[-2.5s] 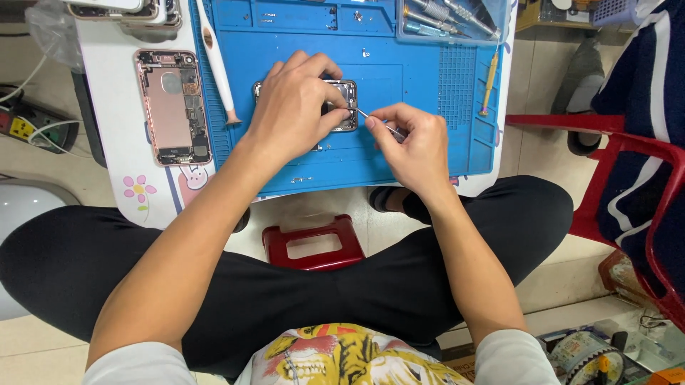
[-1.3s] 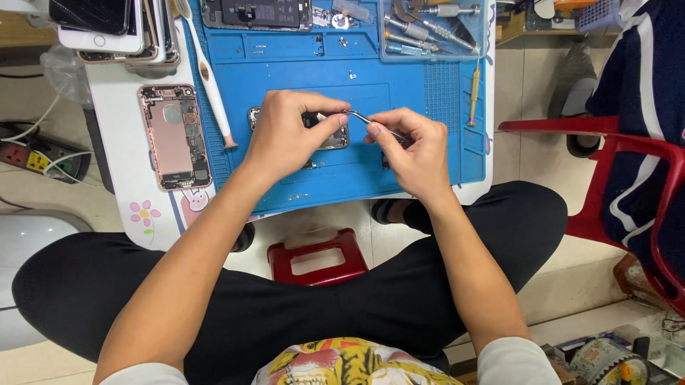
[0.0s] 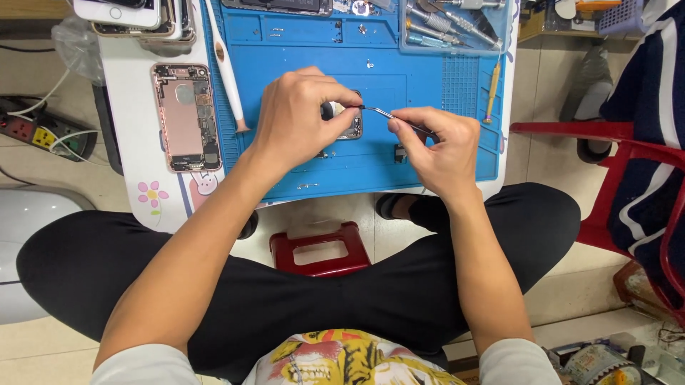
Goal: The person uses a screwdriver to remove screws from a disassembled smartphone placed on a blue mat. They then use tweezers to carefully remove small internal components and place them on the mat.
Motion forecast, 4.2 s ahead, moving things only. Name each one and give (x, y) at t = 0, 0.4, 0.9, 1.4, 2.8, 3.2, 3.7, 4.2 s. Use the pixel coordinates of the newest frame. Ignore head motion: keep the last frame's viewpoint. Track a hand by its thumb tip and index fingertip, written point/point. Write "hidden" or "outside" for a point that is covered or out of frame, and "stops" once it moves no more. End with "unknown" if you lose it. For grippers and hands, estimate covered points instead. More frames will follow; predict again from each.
metal tweezers: (409, 124) (407, 127) (368, 166) (373, 168) (483, 105) (401, 136) (393, 134) (390, 130)
small silver metal bracket: (362, 107) (364, 113) (331, 167) stops
left hand: (356, 106)/(360, 105) (342, 104)/(350, 86) (332, 115)/(342, 97) (331, 112)/(341, 96) (349, 136)/(357, 92) stops
right hand: (393, 119)/(392, 119) (393, 121)/(391, 122) (358, 166)/(358, 167) (364, 167)/(361, 167) (480, 112)/(484, 102) (388, 129)/(385, 129) (376, 125)/(373, 131) (373, 124)/(376, 130)

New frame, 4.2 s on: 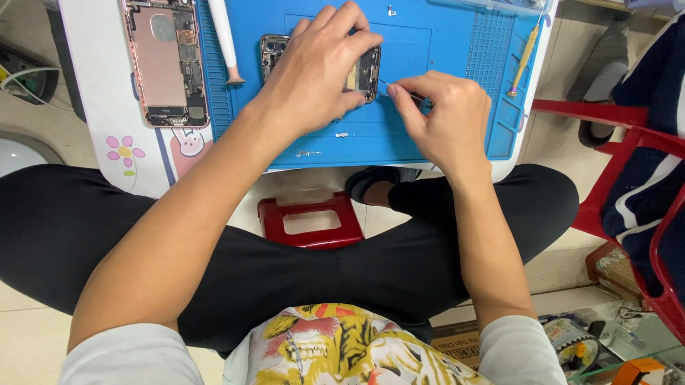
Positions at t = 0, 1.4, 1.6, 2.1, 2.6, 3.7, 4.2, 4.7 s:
metal tweezers: (412, 94) (406, 90) (404, 88) (403, 87) (401, 84) (410, 90) (410, 90) (416, 90)
left hand: (364, 101)/(376, 40) (363, 99)/(376, 36) (363, 99)/(376, 34) (362, 101)/(376, 31) stops
right hand: (393, 85)/(395, 93) (384, 82)/(396, 86) (380, 82)/(396, 85) (383, 83)/(396, 85) (381, 83)/(392, 78) (386, 83)/(394, 88) stops

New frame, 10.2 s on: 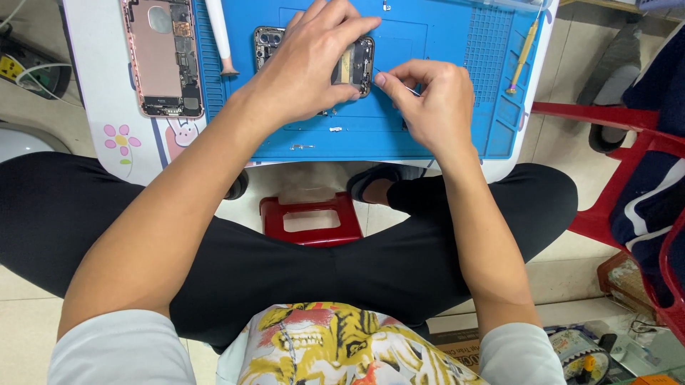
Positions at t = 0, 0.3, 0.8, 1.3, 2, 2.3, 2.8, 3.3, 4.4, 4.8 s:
right hand: (379, 73)/(384, 85) (379, 75)/(384, 84) (377, 76)/(383, 85) (377, 75)/(381, 85) (379, 77)/(384, 84) (379, 77)/(384, 82) (382, 72)/(385, 83) (379, 73)/(387, 78) (377, 78)/(382, 80) (379, 91)/(386, 76)

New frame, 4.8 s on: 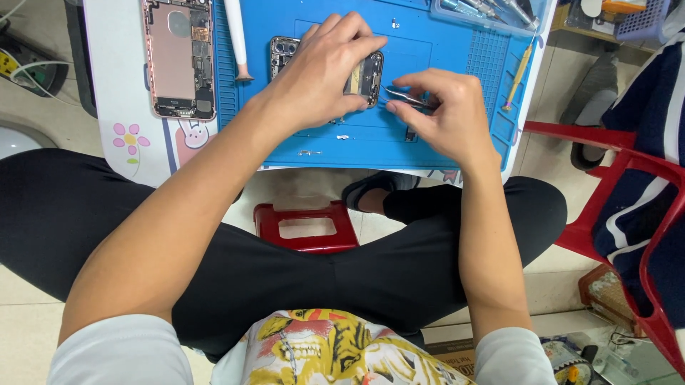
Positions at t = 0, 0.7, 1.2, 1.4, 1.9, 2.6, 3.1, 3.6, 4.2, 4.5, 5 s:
metal tweezers: (412, 98) (411, 96) (412, 96) (411, 95) (410, 96) (430, 101) (510, 142) (499, 134) (480, 129) (480, 132) (480, 138)
opened dark smartphone chassis: (325, 73) (325, 71) (325, 72) (325, 72) (325, 73) (328, 77) (337, 79) (336, 71) (339, 78) (343, 77) (347, 79)
left hand: (367, 108)/(383, 39) (369, 108)/(383, 40) (368, 108)/(382, 40) (368, 108)/(382, 39) (368, 108)/(386, 43) (367, 111)/(391, 60) (368, 109)/(381, 97) (366, 101)/(378, 93) (367, 108)/(384, 100) (369, 108)/(384, 100) (373, 110)/(388, 96)
right hand: (387, 102)/(394, 89) (392, 92)/(399, 90) (393, 93)/(399, 93) (392, 94)/(398, 92) (392, 93)/(399, 92) (410, 101)/(420, 94) (498, 137)/(511, 125) (490, 129)/(497, 120) (472, 131)/(478, 117) (485, 129)/(492, 118) (437, 138)/(447, 165)

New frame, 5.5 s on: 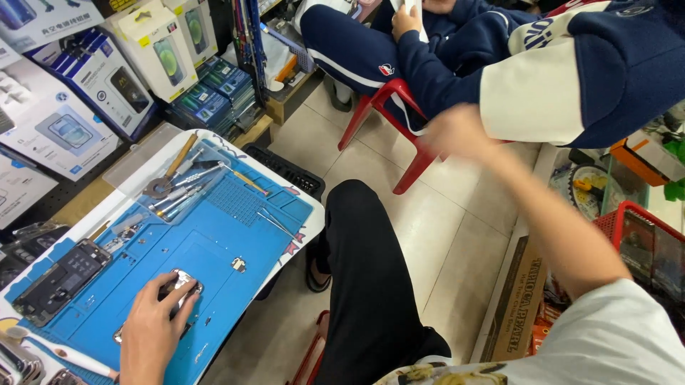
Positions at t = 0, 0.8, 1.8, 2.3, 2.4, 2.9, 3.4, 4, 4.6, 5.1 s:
metal tweezers: (278, 224) (278, 224) (278, 224) (278, 224) (278, 224) (278, 224) (278, 224) (256, 210) (214, 258) (211, 262)
right hand: (422, 134)/(424, 142) (317, 257)/(336, 260) (451, 155)/(437, 151) unknown

